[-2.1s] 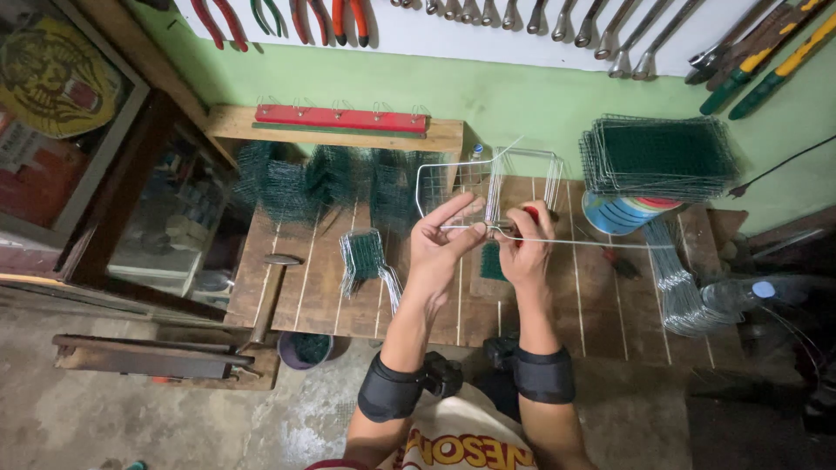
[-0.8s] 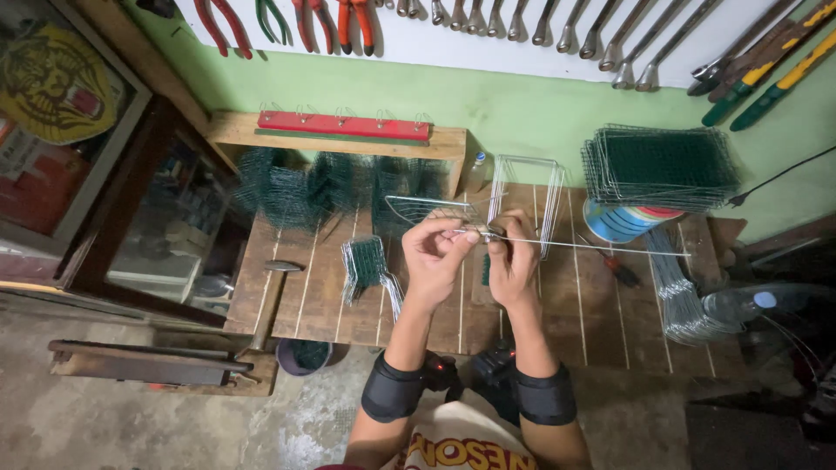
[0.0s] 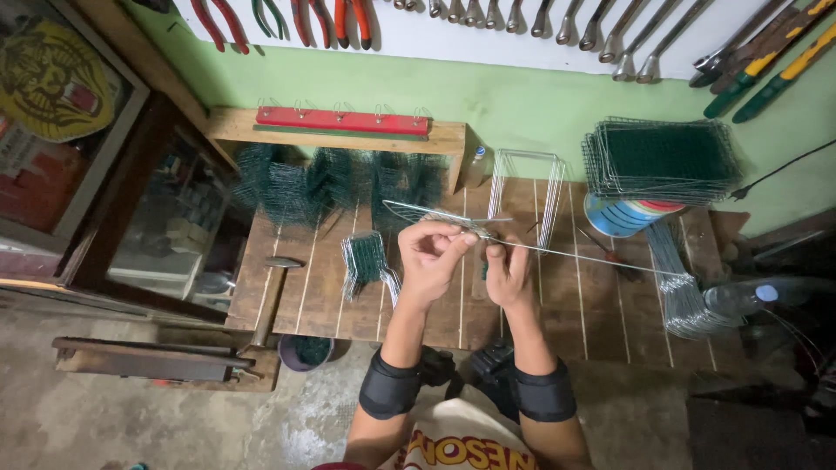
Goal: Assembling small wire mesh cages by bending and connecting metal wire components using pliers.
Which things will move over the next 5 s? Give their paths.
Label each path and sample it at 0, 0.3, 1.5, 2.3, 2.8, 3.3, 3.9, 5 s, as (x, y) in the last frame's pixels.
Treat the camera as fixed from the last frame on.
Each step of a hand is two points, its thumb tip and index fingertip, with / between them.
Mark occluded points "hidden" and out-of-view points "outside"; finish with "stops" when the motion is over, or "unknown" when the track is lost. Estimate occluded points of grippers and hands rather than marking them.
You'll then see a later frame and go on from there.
bent wire frame with green mesh panel: (441, 219) (444, 218) (456, 194) (456, 202) (464, 207) (465, 203) (456, 199) (505, 191)
red-handled pliers: (496, 243) (497, 242) (532, 238) (514, 234) (517, 235) (518, 236) (512, 234) (545, 238)
left hand: (470, 240)/(459, 232) (469, 236)/(461, 231) (482, 230)/(461, 191) (480, 237)/(476, 211) (481, 239)/(482, 213) (483, 239)/(484, 214) (482, 231)/(478, 208) (498, 228)/(494, 194)
right hand: (493, 244)/(490, 238) (494, 243)/(484, 239) (500, 232)/(505, 224) (494, 242)/(505, 223) (498, 241)/(506, 230) (493, 247)/(513, 236) (488, 236)/(507, 229) (538, 219)/(529, 214)

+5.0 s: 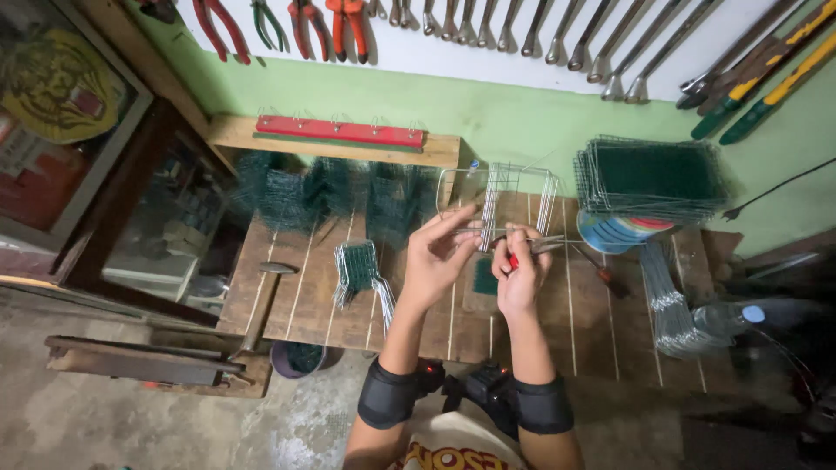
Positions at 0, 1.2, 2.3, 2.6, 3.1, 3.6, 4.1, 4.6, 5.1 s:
bent wire frame with green mesh panel: (486, 205) (506, 184) (515, 200) (517, 201) (507, 195) (521, 208) (507, 195) (523, 216) (524, 202)
red-handled pliers: (525, 252) (549, 231) (536, 250) (530, 250) (524, 246) (524, 249) (535, 238) (557, 242) (552, 238)
left hand: (478, 240)/(474, 208) (506, 214)/(494, 189) (525, 226)/(511, 206) (521, 227)/(515, 211) (515, 222)/(502, 204) (509, 230)/(513, 213) (514, 229)/(502, 202) (521, 250)/(517, 215) (533, 234)/(523, 207)
right hand: (518, 233)/(511, 229) (539, 234)/(530, 228) (541, 231)/(512, 247) (539, 232)/(522, 255) (534, 230)/(508, 251) (530, 229)/(518, 259) (525, 232)/(524, 231) (534, 248)/(543, 235) (539, 233)/(540, 236)

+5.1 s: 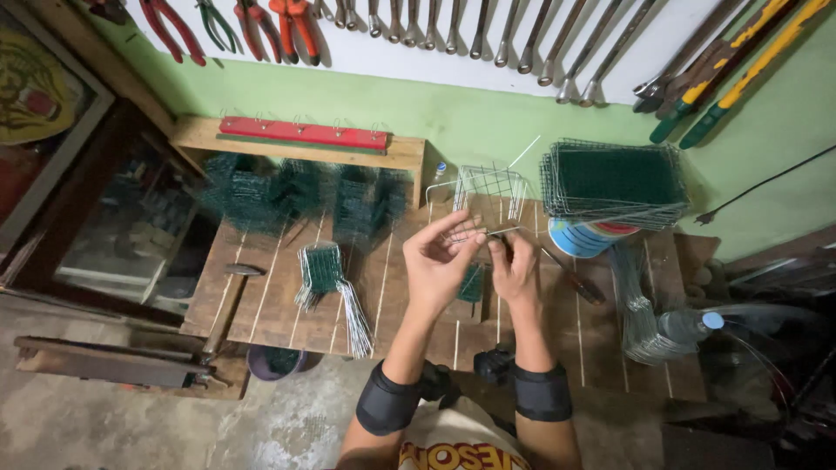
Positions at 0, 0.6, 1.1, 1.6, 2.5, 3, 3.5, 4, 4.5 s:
bent wire frame with green mesh panel: (473, 206) (465, 197) (465, 216) (461, 216) (449, 197) (457, 210) (445, 193) (434, 179) (417, 194)
red-handled pliers: (504, 243) (506, 235) (497, 238) (490, 240) (486, 238) (492, 238) (492, 219) (468, 211) (449, 226)
left hand: (478, 238)/(468, 211) (464, 232)/(456, 198) (455, 241)/(456, 209) (451, 240)/(451, 209) (455, 229)/(441, 199) (441, 233)/(418, 196) (411, 217)/(411, 202) (409, 223)/(403, 188) (399, 228)/(389, 202)
right hand: (489, 238)/(494, 241) (481, 235)/(496, 220) (470, 247)/(488, 231) (463, 247)/(479, 232) (469, 233)/(475, 228) (471, 233)/(473, 239) (476, 207)/(471, 211) (449, 203)/(448, 217) (429, 214)/(431, 234)

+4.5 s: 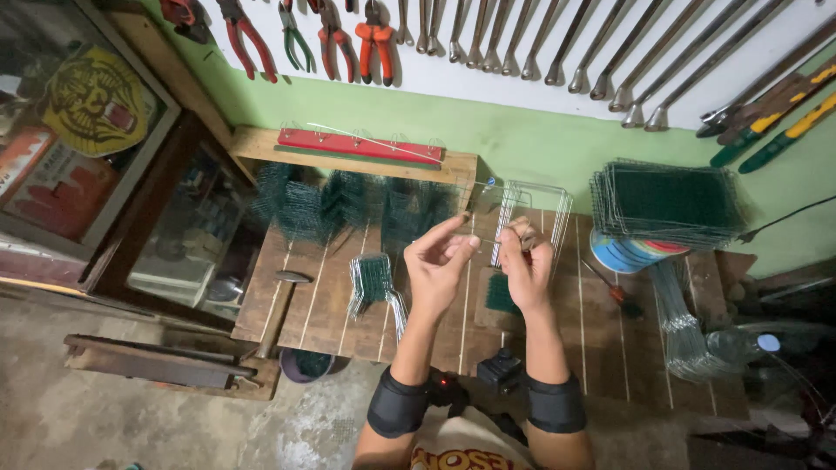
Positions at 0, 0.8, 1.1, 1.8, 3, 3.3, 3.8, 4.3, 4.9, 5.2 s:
bent wire frame with green mesh panel: (494, 211) (440, 215) (441, 205) (433, 209) (430, 214) (437, 216) (447, 221) (443, 219) (441, 214) (447, 222)
red-handled pliers: (526, 244) (498, 243) (475, 253) (464, 251) (466, 253) (478, 249) (481, 245) (476, 256) (475, 257) (476, 244)
left hand: (473, 244)/(464, 219) (448, 246)/(450, 223) (442, 243)/(439, 214) (445, 244)/(440, 217) (442, 244)/(440, 219) (440, 250)/(443, 218) (451, 254)/(455, 224) (451, 255)/(451, 225) (444, 252)/(444, 219) (441, 254)/(448, 224)
right hand: (507, 232)/(507, 252) (485, 239)/(480, 240) (469, 253)/(470, 246) (459, 249)/(458, 263) (455, 249)/(461, 253) (455, 250)/(475, 236) (454, 255)/(480, 246) (458, 255)/(468, 250) (454, 256)/(468, 244) (454, 263)/(466, 241)

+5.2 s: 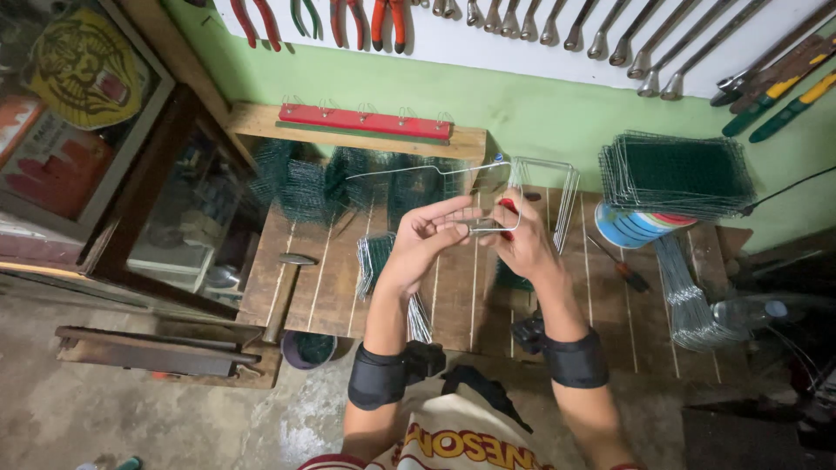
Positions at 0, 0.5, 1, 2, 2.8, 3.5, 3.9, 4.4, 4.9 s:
bent wire frame with green mesh panel: (468, 197) (471, 206) (472, 196) (478, 199) (541, 179) (559, 187) (565, 188) stops
red-handled pliers: (496, 219) (501, 223) (508, 226) (537, 224) (585, 217) (602, 228) stops
left hand: (463, 229)/(469, 199) (468, 237)/(477, 205) (478, 234)/(479, 200) (490, 234)/(490, 205) (516, 220)/(520, 191) (525, 221)/(518, 205) (521, 212)/(500, 216) (532, 217)/(508, 193) (526, 216)/(503, 204)
right hand: (474, 238)/(485, 217) (483, 243)/(498, 225) (484, 234)/(506, 225) (532, 225)/(523, 220) (570, 201)/(562, 215) (585, 210)/(574, 226) stops

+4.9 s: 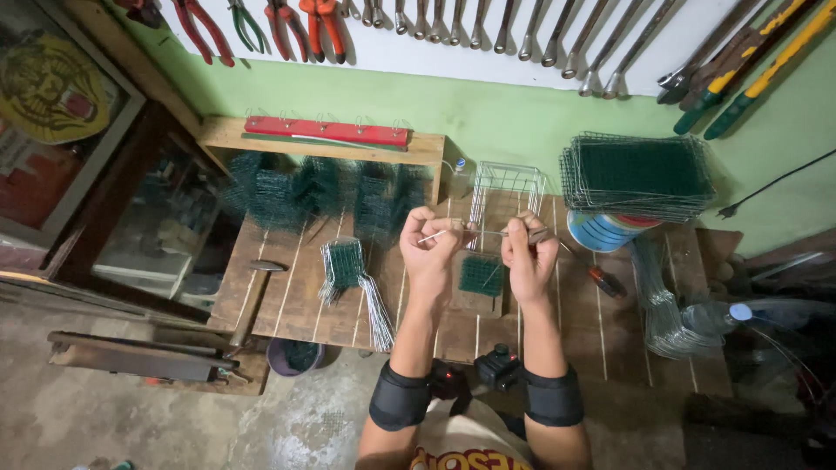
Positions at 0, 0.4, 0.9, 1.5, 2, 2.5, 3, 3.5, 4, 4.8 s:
bent wire frame with green mesh panel: (496, 197) (504, 184) (499, 186) (496, 193) (490, 191) (486, 198) (484, 196) (479, 199) (484, 198) (498, 216)
red-handled pliers: (536, 238) (545, 229) (534, 230) (530, 234) (529, 230) (518, 237) (524, 235) (520, 243) (521, 237) (545, 238)
left hand: (456, 228)/(435, 216) (478, 230)/(450, 190) (468, 230)/(447, 227) (466, 224)/(440, 236) (484, 235)/(473, 199) (470, 230)/(460, 207) (485, 245)/(478, 208) (483, 236)/(477, 216) (482, 237)/(474, 203) (463, 237)/(471, 229)
right hand: (515, 221)/(511, 238) (531, 210)/(520, 226) (517, 213)/(508, 231) (512, 218)/(510, 238) (512, 215)/(505, 232) (496, 221)/(491, 235) (507, 220)/(498, 232) (500, 229)/(495, 247) (498, 226)/(498, 247) (521, 225)/(517, 239)

